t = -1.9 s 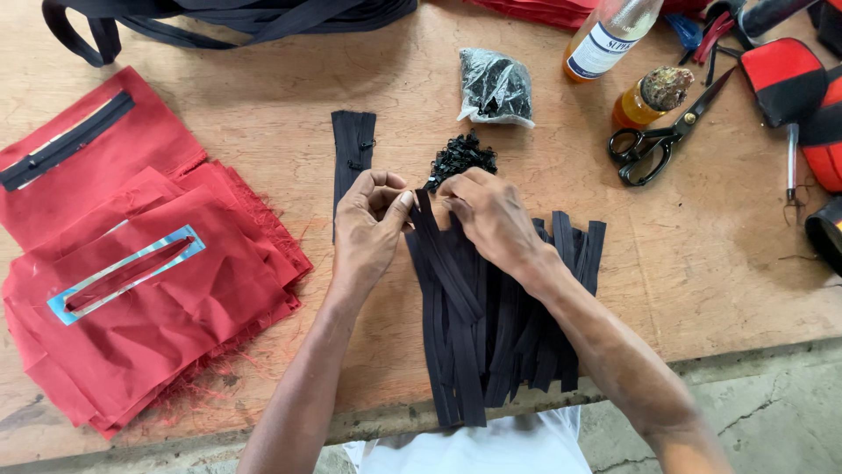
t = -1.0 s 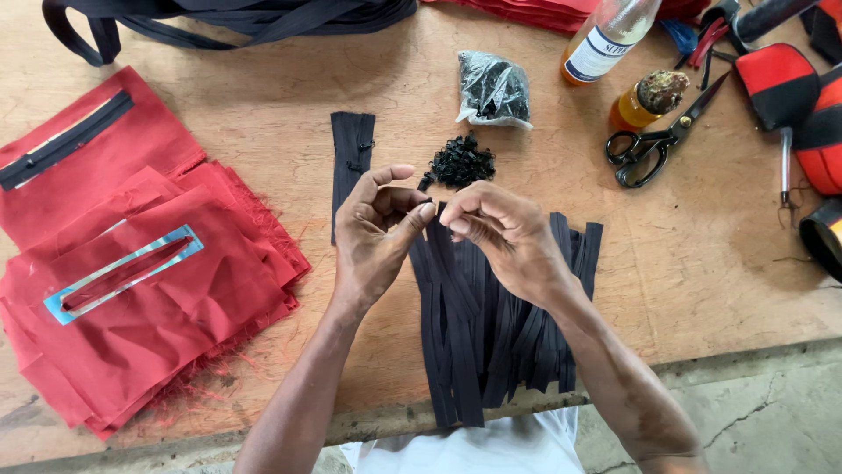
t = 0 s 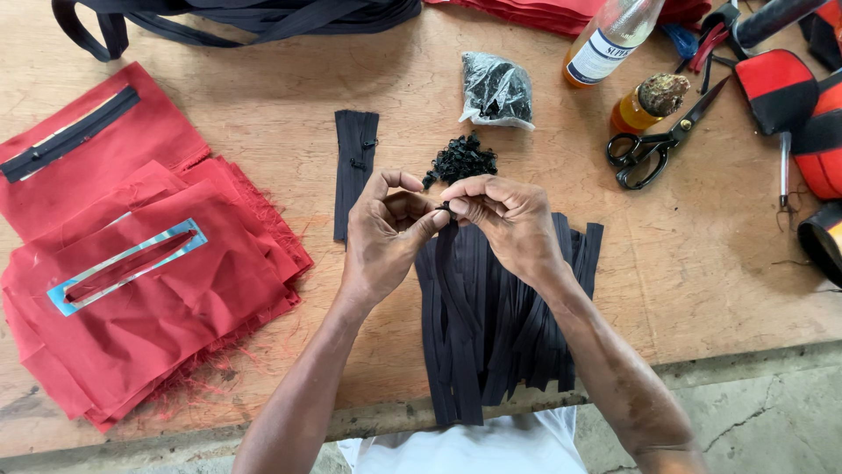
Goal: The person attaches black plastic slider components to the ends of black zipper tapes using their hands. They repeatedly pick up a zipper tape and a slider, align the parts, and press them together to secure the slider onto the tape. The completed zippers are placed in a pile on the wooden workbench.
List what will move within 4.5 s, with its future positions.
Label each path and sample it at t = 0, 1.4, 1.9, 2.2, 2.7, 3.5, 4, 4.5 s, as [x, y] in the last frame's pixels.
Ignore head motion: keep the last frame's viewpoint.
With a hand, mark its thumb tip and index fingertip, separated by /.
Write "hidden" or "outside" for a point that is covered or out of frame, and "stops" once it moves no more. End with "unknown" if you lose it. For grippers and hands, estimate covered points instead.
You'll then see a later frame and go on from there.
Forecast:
left hand: [443, 213]/[419, 187] [441, 216]/[444, 196] [445, 221]/[449, 200] [446, 220]/[449, 197] [444, 220]/[448, 198] [445, 221]/[449, 199] [442, 224]/[445, 204] [443, 222]/[450, 211]
right hand: [457, 203]/[448, 196] [465, 218]/[457, 214] [468, 220]/[460, 218] [467, 217]/[460, 215] [467, 217]/[460, 217] [467, 218]/[460, 218] [466, 219]/[458, 219] [458, 219]/[456, 221]

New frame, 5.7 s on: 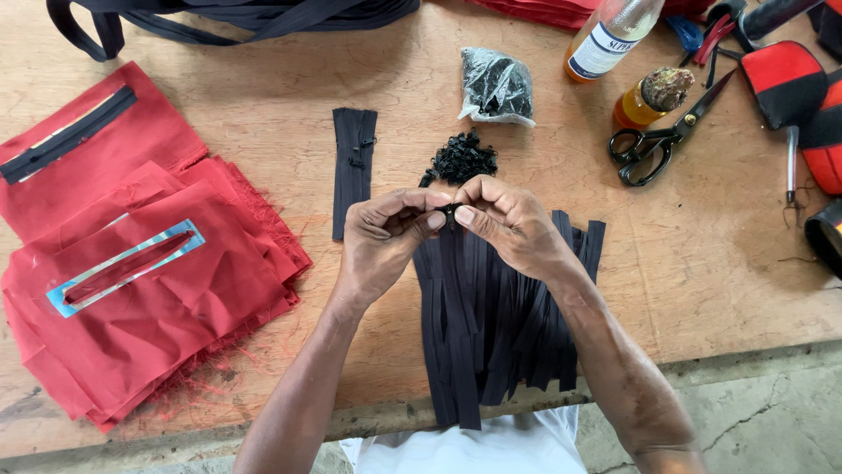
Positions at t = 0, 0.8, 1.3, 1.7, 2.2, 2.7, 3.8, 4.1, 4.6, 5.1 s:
black zipper tape: [455, 271] [455, 270] [455, 270] [455, 269] [446, 268] [436, 263] [433, 254] [430, 246] [372, 195] [353, 172]
left hand: [439, 219]/[443, 198] [439, 218]/[443, 199] [440, 219]/[443, 199] [439, 217]/[441, 189] [430, 205]/[430, 210] [400, 182]/[408, 187] [424, 203]/[428, 191] [429, 193]/[431, 191] [370, 137]/[364, 125] [425, 242]/[410, 226]
right hand: [458, 212]/[459, 214] [453, 214]/[456, 215] [456, 210]/[457, 215] [456, 209]/[458, 211] [436, 235]/[444, 215] [432, 226]/[436, 219] [436, 206]/[440, 205] [435, 222]/[437, 217] [485, 213]/[485, 204] [480, 252]/[477, 241]

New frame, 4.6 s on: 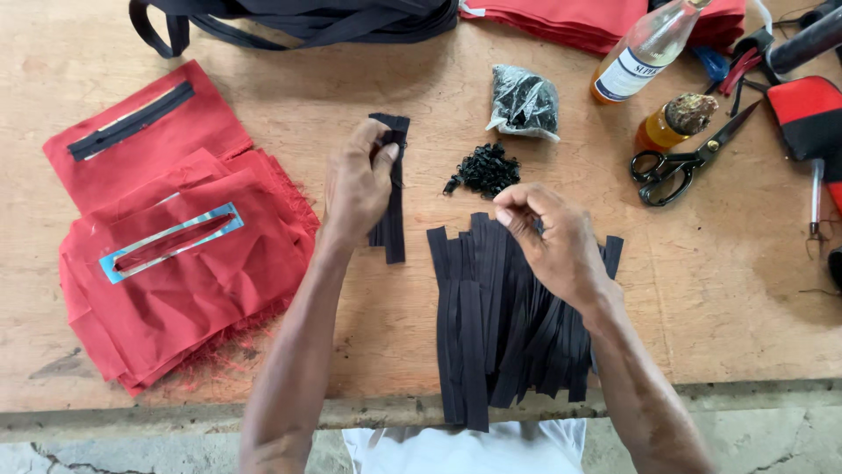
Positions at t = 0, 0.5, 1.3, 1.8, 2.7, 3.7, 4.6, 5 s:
black zipper tape: [392, 195] [376, 173] [376, 173] [376, 173] [376, 173] hidden hidden hidden
black zipper tape: [443, 283] [443, 283] [440, 273] [445, 259] [453, 238] [444, 195] [436, 251] [455, 227]
left hand: [394, 143]/[389, 132] [441, 244]/[427, 228] [420, 222]/[424, 215] [448, 208]/[447, 202] [450, 207]/[459, 202] [408, 174]/[417, 181] [438, 216]/[439, 196] [436, 189]/[433, 177]
right hand: [498, 216]/[498, 207] [492, 254]/[489, 243] [462, 256]/[462, 235] [460, 228]/[462, 205] [467, 206]/[463, 190] [490, 198]/[490, 198] [467, 166]/[467, 173] [493, 194]/[493, 191]

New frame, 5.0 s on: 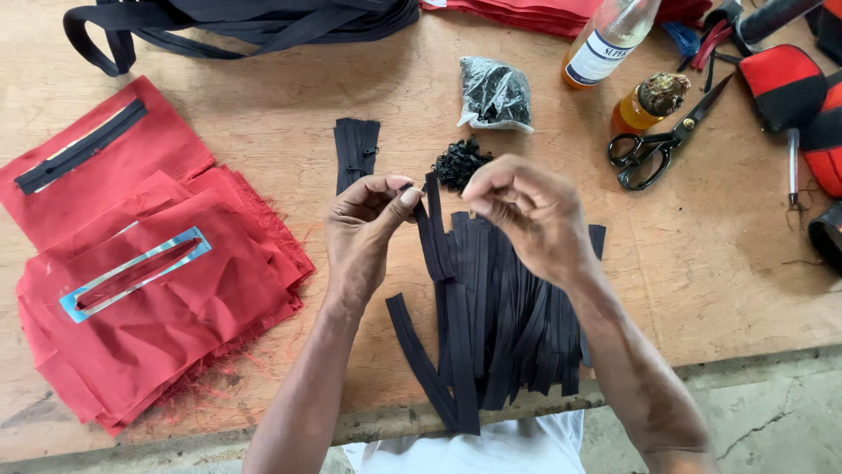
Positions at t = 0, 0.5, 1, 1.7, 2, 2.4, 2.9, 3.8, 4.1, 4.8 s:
black zipper tape: [433, 237] [439, 248] [439, 248] [437, 249] stops
black zipper slider: [472, 211] [433, 198] [432, 199] [433, 198] [433, 198] [433, 199] [431, 199] [429, 202] [431, 205] [437, 210]
left hand: [411, 196]/[407, 184] [429, 210]/[417, 186] [430, 210]/[416, 184] [428, 209]/[416, 177] [429, 208]/[418, 178] [428, 209]/[417, 178] [428, 208]/[417, 175] [422, 208]/[420, 185] [423, 211]/[424, 191] [427, 216]/[430, 195]
right hand: [470, 199]/[470, 196] [441, 196]/[435, 187] [443, 199]/[438, 188] [443, 201]/[438, 188] [444, 202]/[438, 189] [443, 204]/[437, 191] [442, 204]/[438, 191] [446, 207]/[441, 196] [451, 209]/[450, 211] [446, 220]/[451, 223]

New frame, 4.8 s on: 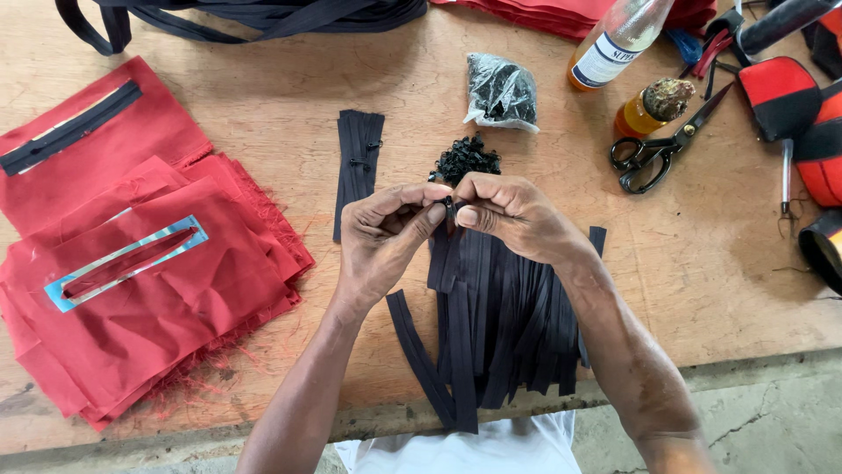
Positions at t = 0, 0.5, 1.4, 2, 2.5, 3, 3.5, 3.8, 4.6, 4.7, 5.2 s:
black zipper tape: [445, 250] [447, 250] [446, 252] [449, 252] [447, 253] [449, 253] [449, 252] [450, 251] [442, 245] [440, 244] [434, 222]
left hand: [440, 211]/[444, 190] [443, 214]/[447, 192] [443, 216]/[451, 194] [445, 216]/[450, 192] [444, 217]/[450, 196] [446, 215]/[438, 182] [442, 214]/[437, 186] [440, 215]/[438, 185] [423, 192]/[428, 199] [420, 191]/[424, 199] [379, 167]/[421, 190]
right hand: [458, 216]/[461, 219] [459, 213]/[457, 218] [459, 214]/[456, 217] [461, 213]/[459, 215] [459, 213]/[459, 215] [455, 217]/[458, 211] [454, 218]/[455, 204] [451, 216]/[453, 202] [430, 238]/[430, 214] [431, 230]/[428, 214] [435, 204]/[443, 202]

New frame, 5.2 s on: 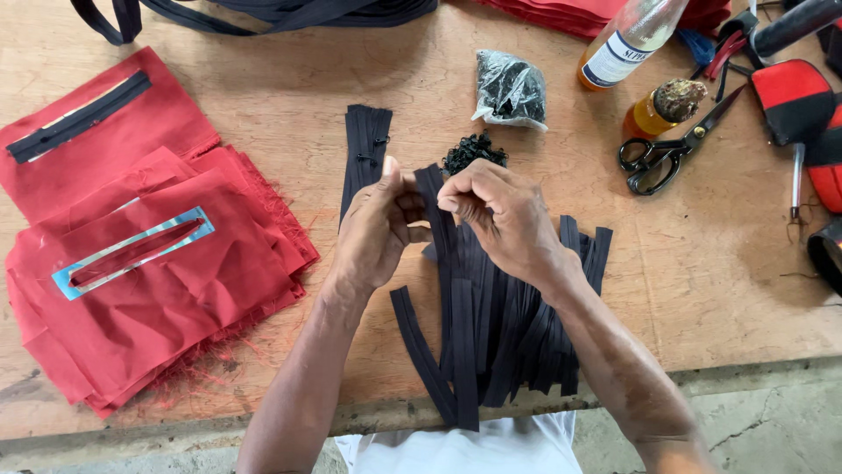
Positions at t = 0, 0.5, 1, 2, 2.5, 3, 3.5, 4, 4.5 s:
black zipper tape: [439, 217] [439, 211] [435, 215] [379, 164] [374, 161] [400, 165] [412, 165] [414, 168] [383, 167]
black zipper tape: [420, 354] [420, 354] [420, 354] [420, 354] [440, 291] [449, 281] stops
left hand: [385, 161]/[427, 185] [376, 160]/[434, 189] [437, 188]/[439, 186] [401, 163]/[391, 130] [429, 186]/[430, 186] [456, 222]/[455, 217] [413, 204]/[410, 192] [409, 184]/[404, 193] [378, 162]/[377, 150]
right hand: [441, 199]/[449, 198] [445, 190]/[452, 190] [439, 204]/[447, 204] [436, 289]/[443, 277] [443, 248]/[454, 252] [467, 224]/[469, 209] [468, 234]/[472, 223] [474, 238]/[475, 226] [476, 238]/[478, 227]

